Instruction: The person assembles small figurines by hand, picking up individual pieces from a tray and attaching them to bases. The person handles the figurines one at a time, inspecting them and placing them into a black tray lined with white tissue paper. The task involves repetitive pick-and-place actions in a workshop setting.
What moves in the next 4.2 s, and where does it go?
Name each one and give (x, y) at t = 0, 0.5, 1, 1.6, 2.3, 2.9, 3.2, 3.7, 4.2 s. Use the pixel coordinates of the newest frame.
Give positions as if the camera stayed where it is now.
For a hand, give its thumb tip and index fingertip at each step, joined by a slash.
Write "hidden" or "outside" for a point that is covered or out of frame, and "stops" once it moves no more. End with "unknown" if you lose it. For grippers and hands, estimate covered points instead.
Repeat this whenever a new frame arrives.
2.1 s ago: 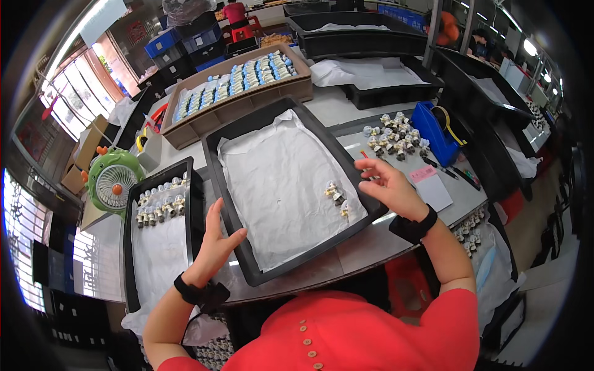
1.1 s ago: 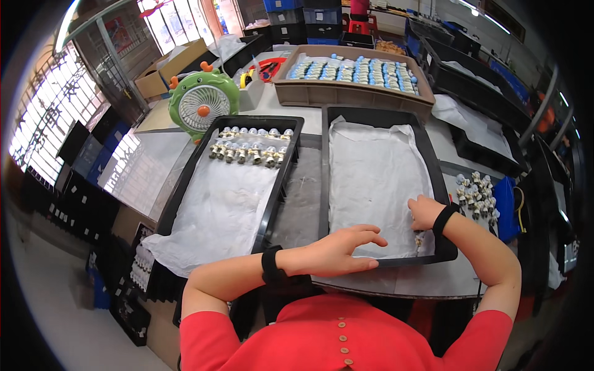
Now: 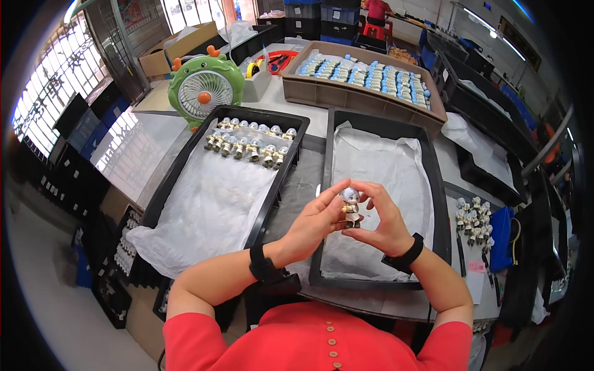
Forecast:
small white-haired figurine: (351, 208) (350, 206) (349, 206) (350, 204) (353, 208) (349, 212) (349, 211) (349, 210) (351, 231)
left hand: (340, 198)/(348, 181) (351, 217)/(341, 174) (344, 206)/(345, 186) (336, 198)/(344, 185) (340, 201)/(346, 190) (345, 202)/(363, 199) (341, 198)/(362, 198) (340, 197)/(362, 197) (359, 240)/(362, 220)
right hand: (348, 235)/(354, 185) (347, 230)/(359, 184) (346, 232)/(364, 177) (347, 231)/(362, 175) (347, 230)/(369, 175) (342, 237)/(363, 177) (343, 240)/(359, 177) (345, 238)/(354, 183) (387, 234)/(381, 201)

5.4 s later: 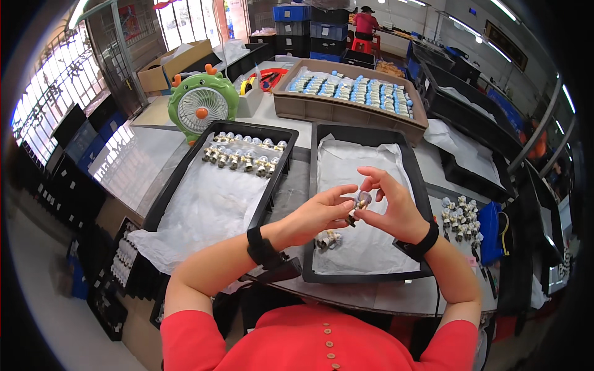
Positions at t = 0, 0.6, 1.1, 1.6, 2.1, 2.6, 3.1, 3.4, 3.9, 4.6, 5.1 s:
small white-haired figurine: (359, 207) (341, 204) (340, 204) (341, 204) (345, 204) (342, 208) (340, 208) (341, 206) (338, 206) (355, 237) (346, 242)
white tissue paper sheet: (207, 213) (207, 213) (207, 213) (207, 213) (207, 213) (207, 213) (207, 213) (207, 213) (207, 213) (207, 213) (208, 228)
left hand: (353, 204)/(358, 192) (335, 202)/(341, 192) (338, 205)/(338, 195) (334, 201)/(343, 192) (330, 199)/(341, 195) (333, 197)/(352, 203) (330, 196)/(351, 201) (330, 196)/(351, 199) (338, 208)/(342, 198) (331, 242)/(339, 218) (151, 241)/(135, 223)
right hand: (361, 214)/(361, 173) (340, 233)/(349, 177) (340, 232)/(349, 178) (340, 232)/(354, 174) (342, 231)/(359, 173) (336, 237)/(351, 177) (338, 237)/(352, 175) (339, 234)/(352, 174) (345, 230)/(346, 182) (360, 245)/(350, 231) (352, 250)/(350, 230)

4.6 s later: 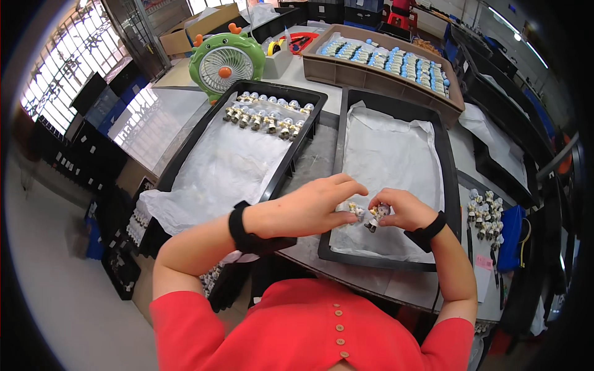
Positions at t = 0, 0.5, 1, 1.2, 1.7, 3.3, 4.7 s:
small white-haired figurine: (377, 215) (367, 219) (351, 213) (351, 213) (351, 213) (351, 213) (369, 216)
white tissue paper sheet: (226, 173) (222, 190) (219, 190) (222, 174) (260, 90) (296, 110) (277, 108)
left hand: (351, 218)/(363, 193) (161, 202)/(145, 184) (156, 188)/(156, 170) (160, 134)/(166, 121) (246, 45)/(247, 26) (245, 118)/(239, 102) (355, 202)/(363, 196)
right hand: (381, 224)/(373, 208) (372, 229)/(372, 206) (245, 268)/(237, 225) (238, 249)/(228, 222) (254, 116)/(246, 62) (369, 220)/(367, 193) (380, 224)/(374, 201)

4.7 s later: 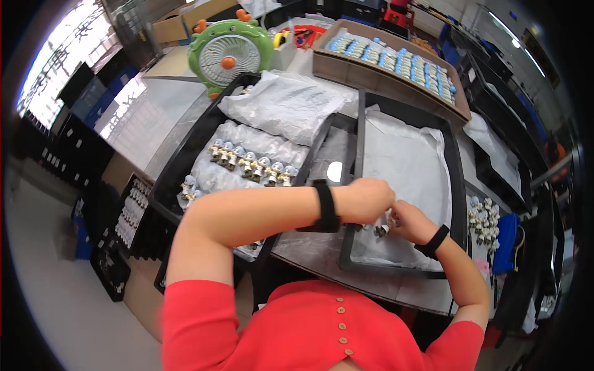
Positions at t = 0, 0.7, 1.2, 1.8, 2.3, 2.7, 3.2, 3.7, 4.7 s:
small white-haired figurine: (365, 224) (284, 157) (236, 120) stops
small white-haired figurine: (384, 224) (391, 222) (392, 226) (393, 227) (393, 227) (392, 227) (398, 212) (395, 203) (237, 120)
left hand: (372, 211)/(379, 204) (375, 220)/(382, 215) (231, 123)/(231, 115) (230, 122)/(232, 114) (228, 121)/(230, 114) (229, 129)/(229, 116) (276, 113)/(279, 97) (380, 216)/(392, 172) (237, 126)/(231, 116)
right hand: (390, 231)/(386, 208) (392, 227)/(388, 211) (395, 232)/(395, 217) (397, 234)/(396, 219) (396, 233)/(396, 218) (396, 232)/(395, 218) (401, 217)/(401, 203) (386, 210)/(393, 181) (390, 200)/(393, 175)

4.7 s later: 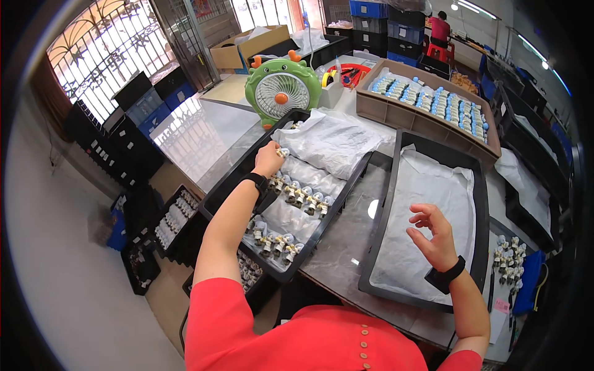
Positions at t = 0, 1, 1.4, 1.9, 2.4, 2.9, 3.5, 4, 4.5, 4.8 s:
black tray lined with white tissue: (430, 221) (430, 221) (430, 221) (430, 221) (430, 221) (436, 230) (444, 239) (559, 246) hidden hidden
left hand: (282, 157)/(277, 148) (282, 141)/(277, 131) (309, 165)/(314, 154) unknown
right hand: (411, 231)/(414, 208) (415, 234)/(414, 215) (412, 240)/(410, 228) (524, 256)/(525, 246) (507, 284)/(514, 275) (481, 288)/(483, 276) (488, 288)/(491, 281) unknown

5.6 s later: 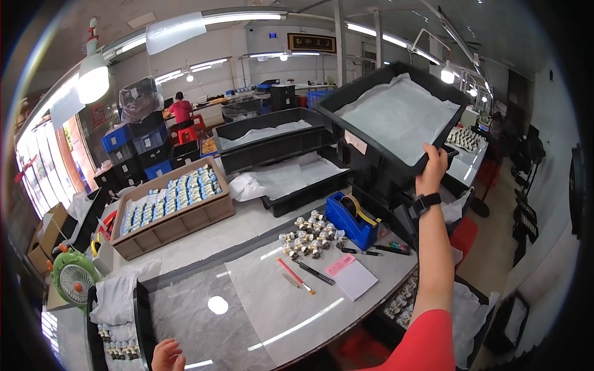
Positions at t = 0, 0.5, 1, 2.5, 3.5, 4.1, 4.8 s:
black tray lined with white tissue: (394, 116) (399, 135) (378, 142) stops
black tray full of figurines: hidden hidden hidden outside hidden outside (222, 330)
left hand: (182, 358)/(173, 341) (174, 368)/(165, 354) outside outside unknown
right hand: (427, 145)/(432, 148) (415, 131)/(419, 138) (368, 140)/(375, 131) (174, 304)/(175, 301) outside (241, 355)/(222, 349) (312, 323)/(303, 314)

